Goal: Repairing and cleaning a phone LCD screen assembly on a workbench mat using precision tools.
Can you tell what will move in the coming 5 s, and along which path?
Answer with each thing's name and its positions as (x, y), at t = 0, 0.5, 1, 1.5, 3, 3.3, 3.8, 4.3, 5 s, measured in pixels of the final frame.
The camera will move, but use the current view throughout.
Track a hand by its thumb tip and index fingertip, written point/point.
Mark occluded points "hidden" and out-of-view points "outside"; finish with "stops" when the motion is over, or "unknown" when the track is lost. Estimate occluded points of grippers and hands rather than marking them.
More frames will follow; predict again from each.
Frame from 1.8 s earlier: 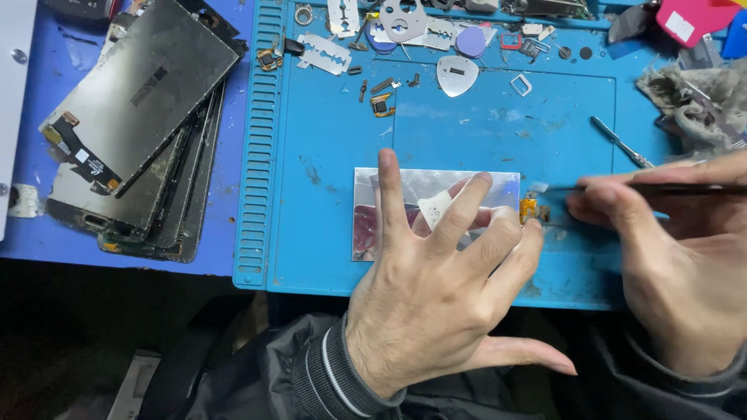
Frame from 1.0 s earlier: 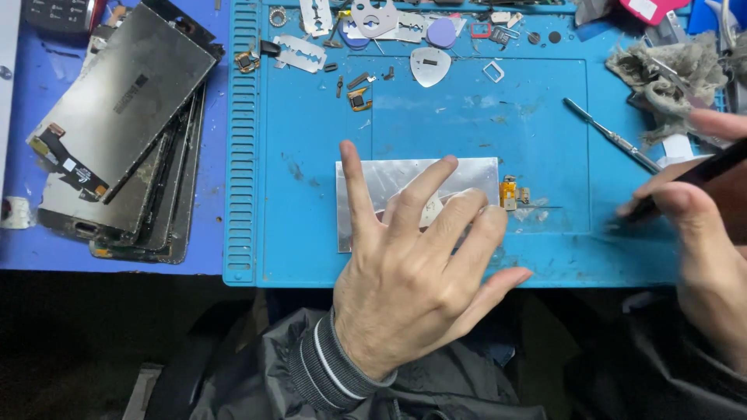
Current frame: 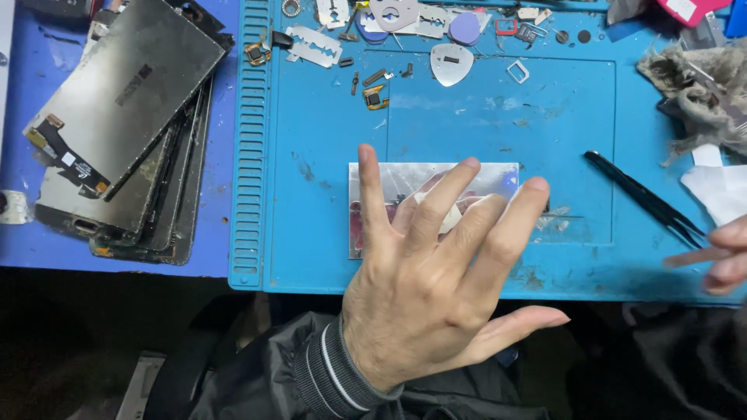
phone LCD screen with orange flex cable: (434, 211) (434, 211) (434, 211) (434, 211) (434, 211) (434, 211) (438, 217) (418, 217) (417, 222)
silver metal spatula tool: (654, 161) (655, 175) (650, 170) (652, 176) (659, 177) (666, 175) (676, 175) (668, 173) (630, 107)
left hand: (572, 321)/(540, 191) (581, 331)/(535, 185) (586, 318)/(532, 194) (585, 318)/(531, 189) (579, 316)/(527, 184) (568, 296)/(543, 166) (513, 265)/(519, 135) (497, 240)/(512, 131) (524, 273)/(520, 142)

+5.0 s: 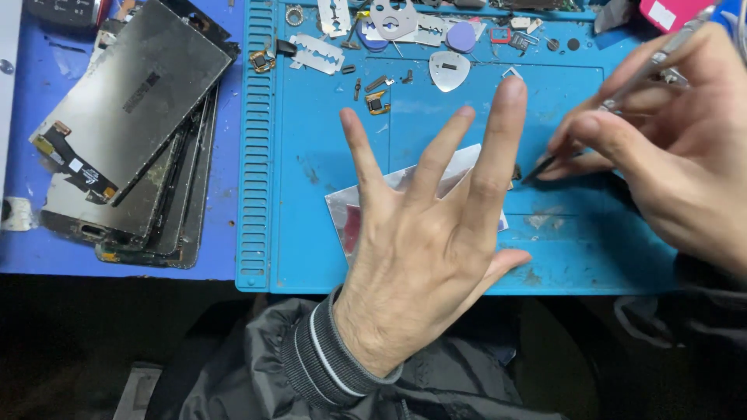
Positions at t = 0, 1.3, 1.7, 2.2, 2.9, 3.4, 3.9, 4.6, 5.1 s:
silver metal spatula tool: (619, 96) (579, 91) (584, 94) (581, 93) (577, 100) (580, 104) (579, 104) (650, 152) (687, 177)
left hand: (523, 260)/(516, 124) (514, 236)/(492, 98) (513, 240)/(491, 98) (514, 237)/(491, 100) (510, 242)/(488, 105) (510, 245)/(490, 117) (511, 245)/(486, 122) (530, 271)/(508, 112) (585, 285)/(559, 124)
right hand: (587, 125)/(625, 75) (561, 111)/(581, 81) (561, 110)/(579, 81) (562, 112)/(586, 77) (553, 121)/(579, 87) (556, 120)/(580, 94) (552, 123)/(582, 89) (717, 110)/(678, 61) (726, 220)/(739, 186)

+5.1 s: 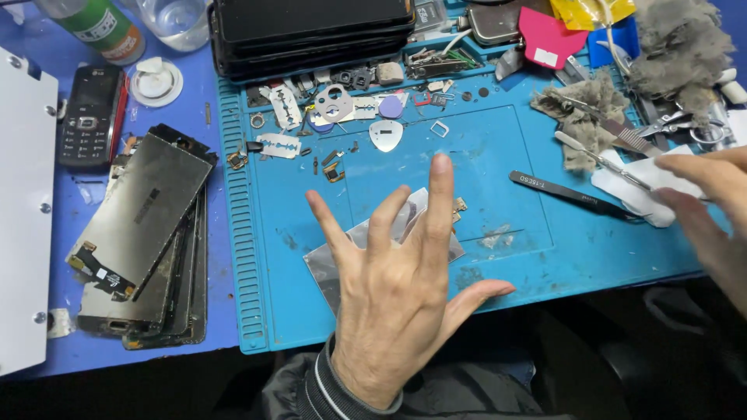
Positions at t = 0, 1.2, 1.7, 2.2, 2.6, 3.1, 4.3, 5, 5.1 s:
phone LCD screen with orange flex cable: (385, 249) (385, 249) (385, 249) (385, 249) (385, 249) (385, 249) (385, 249) (373, 233) (377, 226)
black curved tweezers: (574, 196) (558, 145) (550, 156) (543, 161) (543, 159) (545, 162) (546, 152) (549, 132) (560, 123)
left hand: (519, 286)/(437, 165) (492, 272)/(406, 160) (482, 265)/(396, 157) (482, 265)/(396, 157) (485, 267)/(400, 155) (483, 265)/(398, 155) (474, 263)/(412, 159) (430, 249)/(374, 175) (418, 235)/(393, 207)
right hand: (660, 199)/(658, 168) (520, 167)/(541, 130) (514, 180)/(521, 146) (499, 187)/(512, 155) (498, 184)/(513, 157) (502, 190)/(518, 163) (519, 179)/(525, 143) (520, 164)/(528, 129) (529, 148)/(544, 113)

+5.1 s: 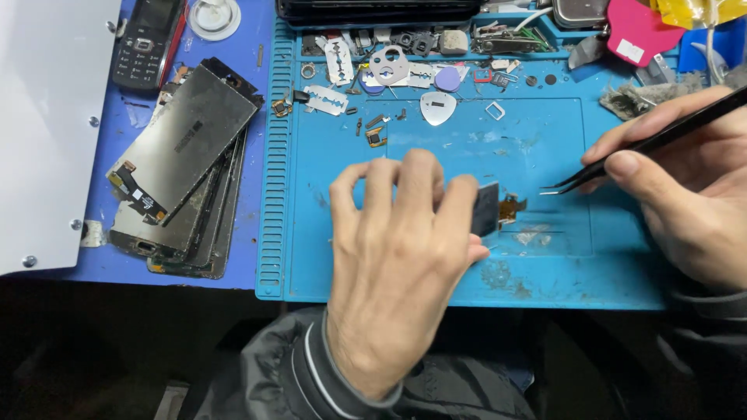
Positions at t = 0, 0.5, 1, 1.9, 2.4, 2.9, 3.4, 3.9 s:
phone LCD screen with orange flex cable: (426, 217) (446, 246) (449, 252) stops
black curved tweezers: (654, 141) (676, 145) (684, 182) (635, 232) (635, 236) (634, 237) (641, 248) (645, 249)
left hand: (476, 238)/(459, 204) (517, 269)/(514, 265) (536, 296)/(528, 221) (543, 335)/(529, 258) (547, 337)/(527, 256) (543, 323)/(522, 266) (544, 321)/(524, 243) (540, 314)/(526, 242)
right hand: (614, 164)/(644, 127) (653, 150)/(685, 111) (643, 198)/(679, 156) (601, 238)/(630, 210) (603, 247)/(626, 220) (602, 247)/(630, 220) (606, 261)/(627, 235) (640, 256)/(660, 225)

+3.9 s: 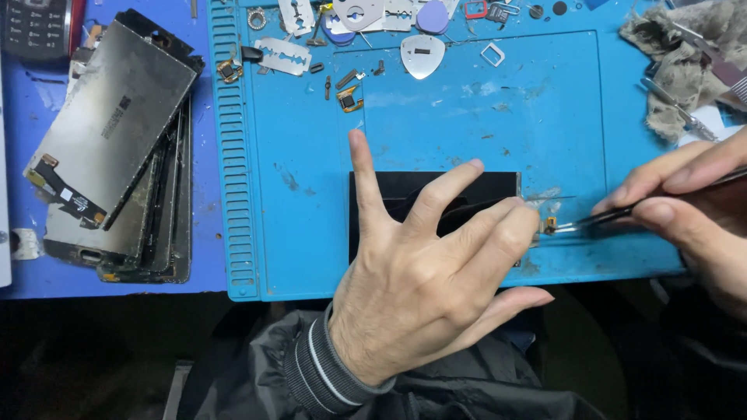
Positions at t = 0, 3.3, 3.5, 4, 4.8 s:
black curved tweezers: (665, 198) (681, 262) (678, 280) (662, 297) (669, 296)
left hand: (552, 293)/(536, 210) outside/(378, 376) (337, 362)/(410, 292) (552, 317)/(544, 216) (583, 296)/(576, 210)
right hand: (658, 207)/(685, 170) (627, 269)/(652, 236) (636, 292)/(675, 268) (602, 289)/(640, 276) (611, 283)/(637, 264)

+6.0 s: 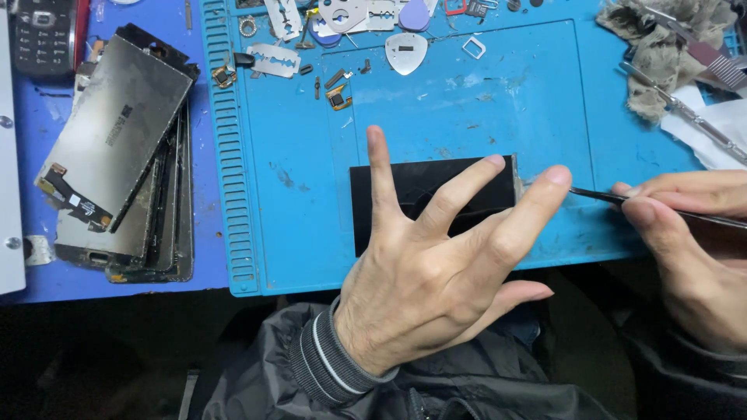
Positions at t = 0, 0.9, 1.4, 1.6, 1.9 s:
black curved tweezers: (668, 211) (690, 191) (690, 199) (698, 206) (692, 215)
small dark tape scrap: hidden (577, 163) (567, 193) hidden hidden
left hand: (554, 284)/(560, 195) (557, 291)/(550, 186) (543, 220)/(564, 169) (571, 218)/(604, 183) (563, 216)/(583, 206)
right hand: (635, 204)/(658, 198) (663, 182)/(677, 181) (678, 196)/(702, 188) (670, 207)/(695, 196) (639, 217)/(682, 210)

